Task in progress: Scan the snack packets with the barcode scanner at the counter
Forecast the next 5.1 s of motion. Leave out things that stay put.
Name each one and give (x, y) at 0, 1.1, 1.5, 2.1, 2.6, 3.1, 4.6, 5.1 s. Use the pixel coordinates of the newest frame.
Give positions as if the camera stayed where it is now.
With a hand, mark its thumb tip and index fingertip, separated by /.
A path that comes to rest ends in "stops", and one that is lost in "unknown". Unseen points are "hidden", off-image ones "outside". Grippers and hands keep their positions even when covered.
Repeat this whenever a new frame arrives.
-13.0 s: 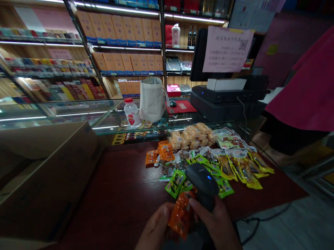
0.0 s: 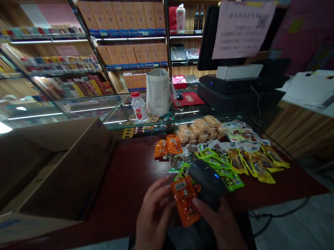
black handheld barcode scanner: (208, 183) (195, 184) (197, 180) (208, 189) (217, 209) (232, 237) (222, 211) (225, 203)
orange snack packet: (185, 201) (169, 173) (163, 161) (162, 145) (164, 150) stops
left hand: (169, 201)/(171, 191) (167, 183)/(165, 185) (163, 168)/(159, 170) (157, 150)/(152, 153) outside (150, 225)/(141, 217) unknown
right hand: (192, 197)/(193, 190) (192, 196)/(188, 213) (193, 191)/(190, 203) (202, 205)/(195, 208) (212, 219)/(208, 207) outside/(218, 229) (218, 225)/(211, 217) (219, 210)/(215, 204)

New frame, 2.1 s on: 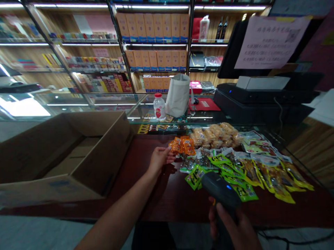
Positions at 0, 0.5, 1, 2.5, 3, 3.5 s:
black handheld barcode scanner: (222, 192) (229, 214) (244, 245) (234, 218) (237, 211) (237, 211)
left hand: (171, 150)/(166, 151) outside (157, 221)/(149, 212) unknown
right hand: (217, 205)/(207, 209) (225, 221)/(219, 211) outside/(228, 235) (230, 230)/(221, 223) (230, 216)/(226, 211) (230, 216)/(226, 212)

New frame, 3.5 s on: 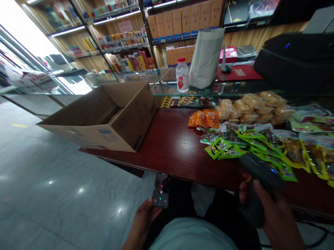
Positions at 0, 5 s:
left hand: (154, 201)/(157, 201) (190, 137)/(198, 136)

